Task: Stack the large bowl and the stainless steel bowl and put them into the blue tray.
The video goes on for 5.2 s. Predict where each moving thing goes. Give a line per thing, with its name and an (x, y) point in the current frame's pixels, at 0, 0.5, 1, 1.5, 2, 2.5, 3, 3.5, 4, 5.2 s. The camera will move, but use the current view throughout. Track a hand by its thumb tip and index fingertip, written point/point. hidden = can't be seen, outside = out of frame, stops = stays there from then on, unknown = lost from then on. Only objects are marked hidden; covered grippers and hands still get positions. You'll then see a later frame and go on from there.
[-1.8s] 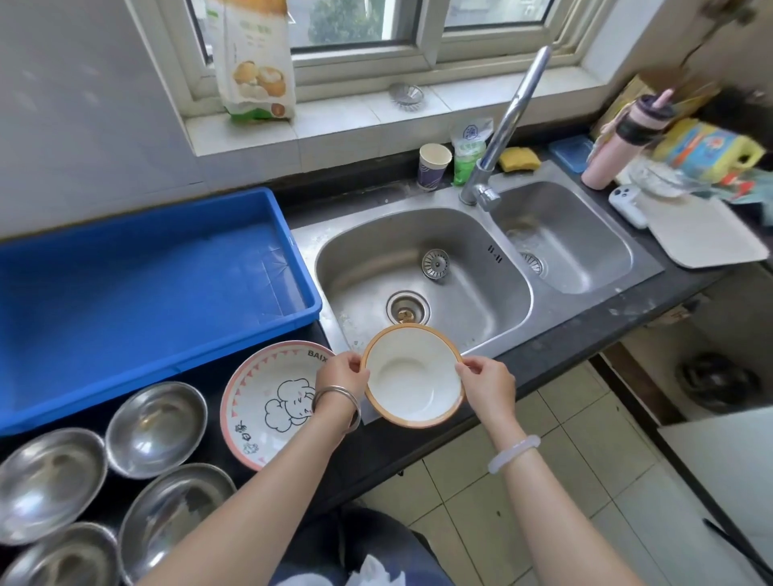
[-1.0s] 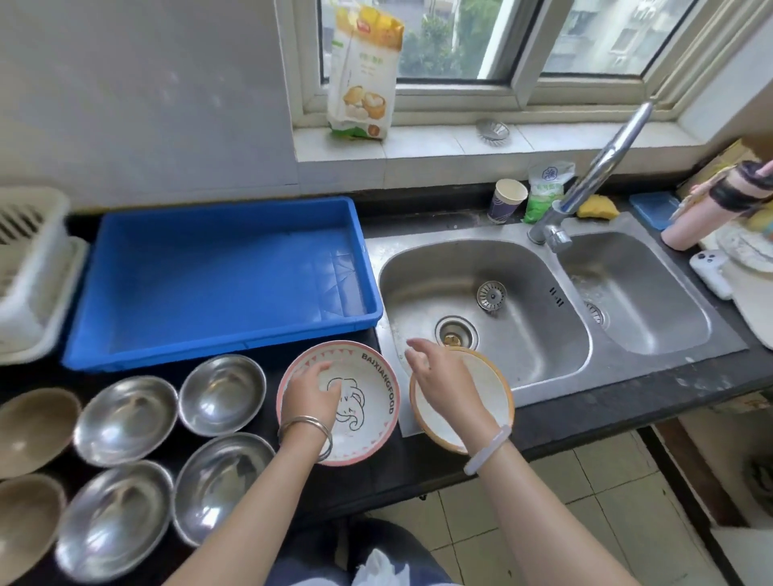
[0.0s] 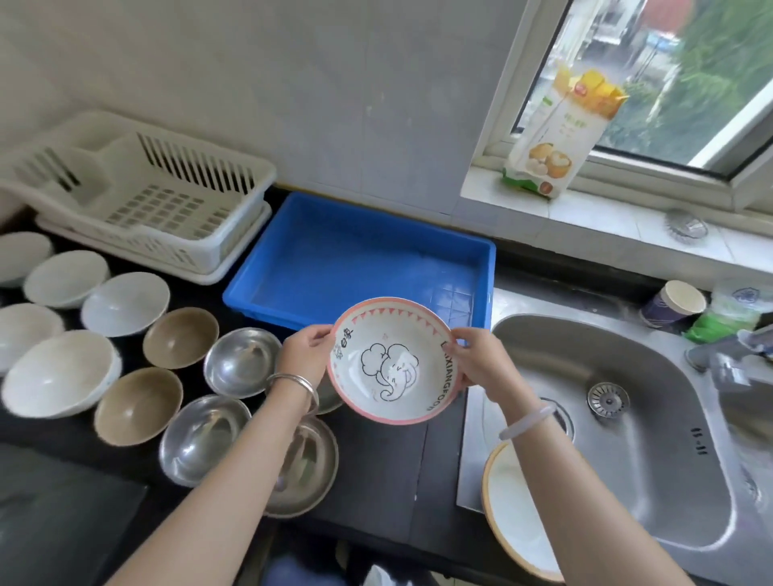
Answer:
orange-rimmed white bowl: (522, 512) (522, 512) (522, 512) (522, 512) (522, 512) (522, 512) (522, 512) (534, 503) (509, 454) (322, 229)
pink-rimmed elephant bowl: (393, 360) (321, 261) (318, 264) (316, 256) (314, 236) (314, 234) (313, 256) stops
left hand: (338, 329)/(340, 328) (278, 258)/(290, 252) (281, 262)/(290, 255) (285, 271)/(290, 273) (285, 251)/(292, 252) (289, 259)/(298, 258) (389, 334)/(396, 330) (501, 479)/(501, 449) (469, 424)/(481, 400) (281, 229)/(285, 221)
right hand: (450, 346)/(439, 342) (376, 269)/(373, 264) (362, 275)/(360, 269) (352, 275)/(343, 274) (350, 256)/(344, 253) (352, 253)/(347, 259) (446, 335)/(436, 334) (589, 527)/(593, 498) (567, 479)/(565, 463) (358, 232)/(352, 239)

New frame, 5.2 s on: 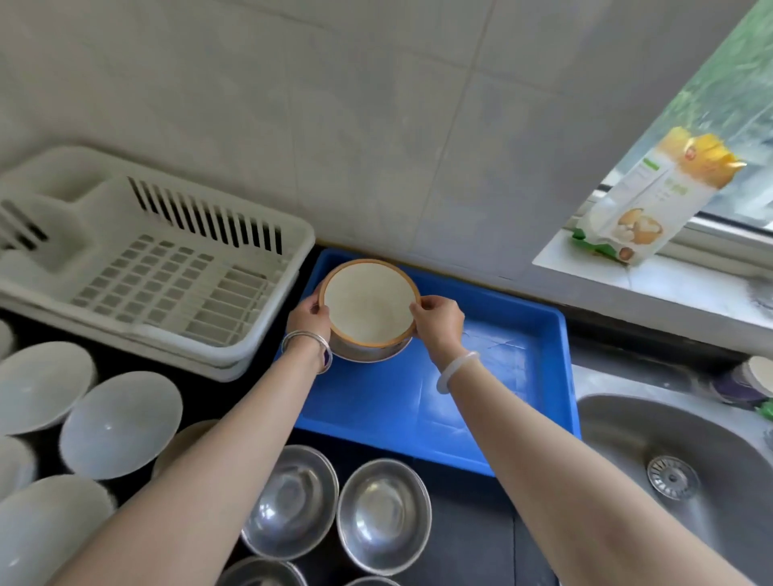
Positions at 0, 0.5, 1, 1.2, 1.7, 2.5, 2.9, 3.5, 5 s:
stainless steel bowl: (384, 516) (384, 516) (384, 516) (384, 516) (386, 517) (450, 560) (437, 572) (435, 561) (461, 344)
stainless steel bowl: (372, 582) (372, 582) (372, 582) (372, 582) outside (410, 585) (394, 578) outside (453, 376)
left hand: (322, 306)/(323, 291) (318, 309)/(322, 296) (325, 365)/(318, 351) (335, 471)/(336, 463) outside/(348, 565) (381, 545)/(379, 524) (389, 556)/(385, 525) (393, 550)/(395, 518) (428, 350)/(431, 352)
right hand: (416, 309)/(408, 316) (408, 305)/(404, 309) (431, 338)/(418, 342) (436, 412)/(424, 420) (419, 517)/(412, 511) (486, 540)/(487, 552) (476, 557)/(480, 568) (468, 548)/(467, 551) (492, 345)/(482, 348)

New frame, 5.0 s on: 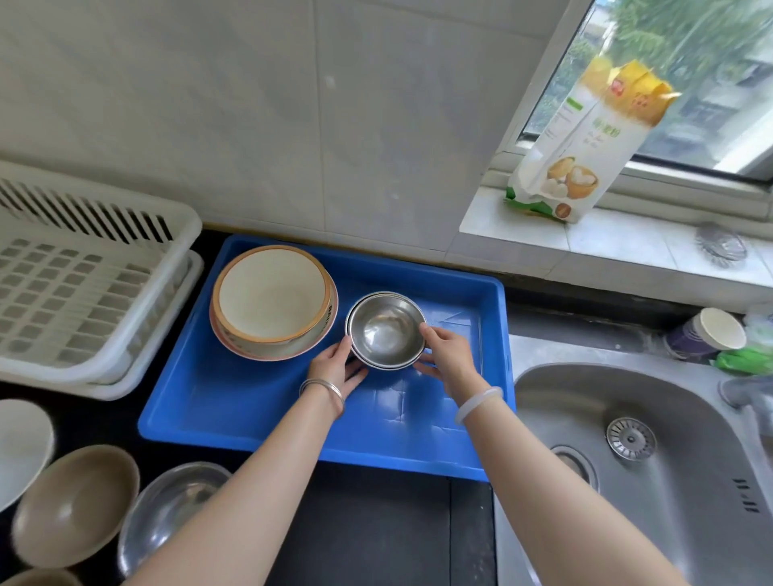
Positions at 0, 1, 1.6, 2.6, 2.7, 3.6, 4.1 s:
stainless steel bowl: (380, 364) (384, 336) stops
stainless steel bowl: (172, 514) (172, 514) (172, 514) outside outside (243, 496) (386, 313)
left hand: (351, 338)/(359, 339) (347, 332)/(347, 333) outside/(196, 554) outside outside (185, 521)/(185, 503) (343, 316)/(347, 313)
right hand: (422, 325)/(415, 330) (426, 316)/(418, 321) (282, 510)/(272, 511) (232, 584)/outside outside (293, 475)/(283, 460) (420, 321)/(416, 313)

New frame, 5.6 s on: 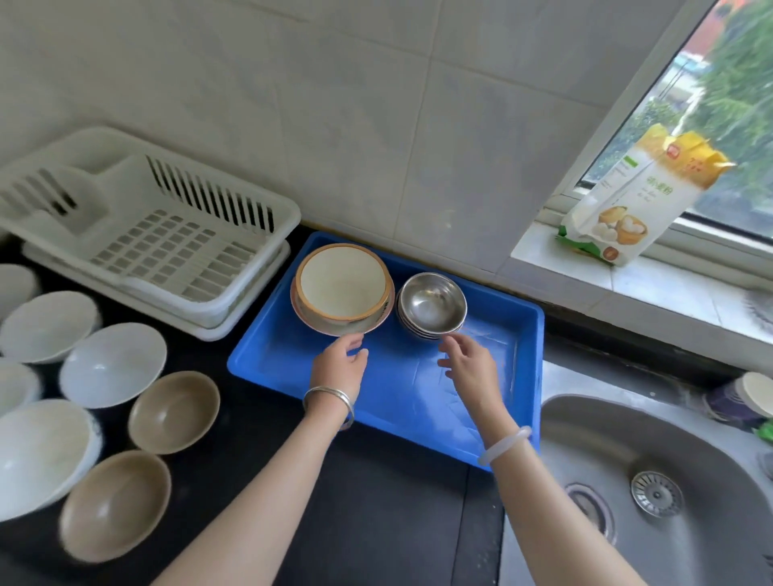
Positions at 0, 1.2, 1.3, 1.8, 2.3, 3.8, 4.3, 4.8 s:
small brown bowl: (174, 412) (147, 456) (128, 484) (116, 506) (165, 467) (491, 335) (492, 329) (491, 328)
small brown bowl: (115, 505) (118, 511) (104, 529) (123, 544) hidden hidden hidden hidden
left hand: (361, 348)/(360, 332) (79, 547)/(70, 521) (60, 545)/(69, 521) (66, 546)/(74, 526) (108, 502)/(122, 479) (469, 347)/(479, 338) (475, 343)/(475, 333) (395, 362)/(397, 348)
right hand: (448, 338)/(438, 337) (190, 443)/(184, 436) (175, 461)/(169, 458) (165, 477)/(163, 470) (201, 451)/(200, 435) (501, 363)/(498, 355) (508, 352)/(498, 348) (447, 364)/(432, 364)

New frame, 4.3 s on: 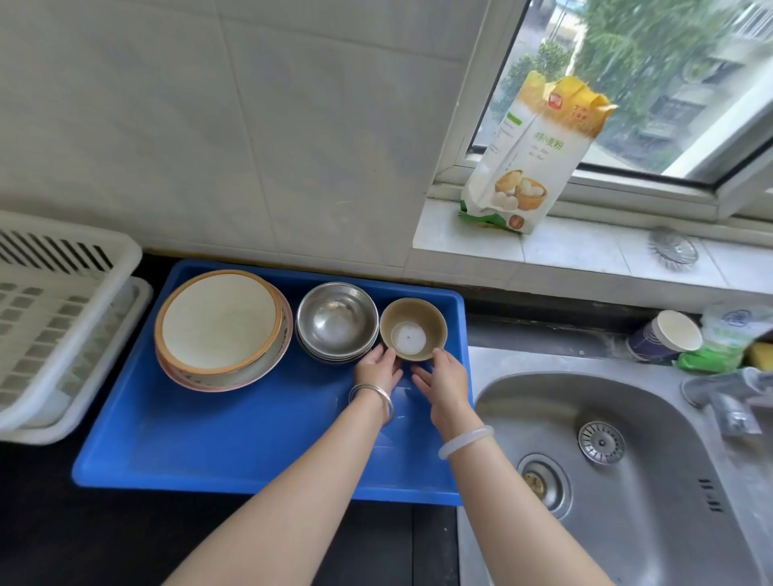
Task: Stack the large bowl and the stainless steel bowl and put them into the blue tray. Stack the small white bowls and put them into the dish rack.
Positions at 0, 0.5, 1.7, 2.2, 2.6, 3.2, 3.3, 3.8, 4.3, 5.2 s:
left hand: (396, 351)/(395, 337) (296, 412)/(299, 390) outside outside outside outside outside outside outside outside
right hand: (433, 353)/(423, 348) (359, 397)/(342, 400) outside outside outside outside outside outside outside outside

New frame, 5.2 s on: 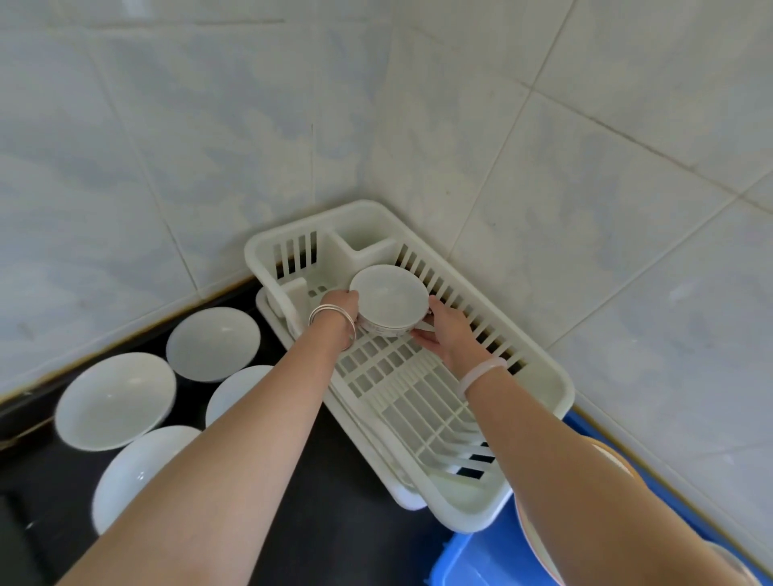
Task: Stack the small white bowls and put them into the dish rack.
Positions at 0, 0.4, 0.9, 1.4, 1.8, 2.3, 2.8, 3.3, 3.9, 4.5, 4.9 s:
small white bowl: (236, 393) (236, 393) (236, 393) (258, 410) (180, 437) (158, 482) (167, 479) (285, 376) (471, 372) stops
small white bowl: (139, 474) (139, 474) (139, 474) (167, 482) (157, 498) (175, 530) (170, 536) (287, 439) (465, 414) stops
left hand: (353, 299)/(364, 303) (340, 295)/(352, 306) (174, 476)/(164, 439) (109, 527)/(107, 482) (91, 514)/(119, 487) (106, 510)/(116, 484) (105, 510)/(112, 484) (221, 388)/(220, 369) (433, 384)/(433, 368) (434, 380)/(434, 365) (424, 362)/(423, 350)
right hand: (427, 300)/(420, 306) (428, 299)/(418, 301) (295, 422)/(300, 423) (295, 431)/(291, 427) (236, 438)/(219, 445) (211, 467)/(206, 478) (205, 480)/(209, 456) (328, 367)/(331, 360) (493, 344)/(492, 361) (480, 352)/(488, 360) (496, 351)/(489, 355)

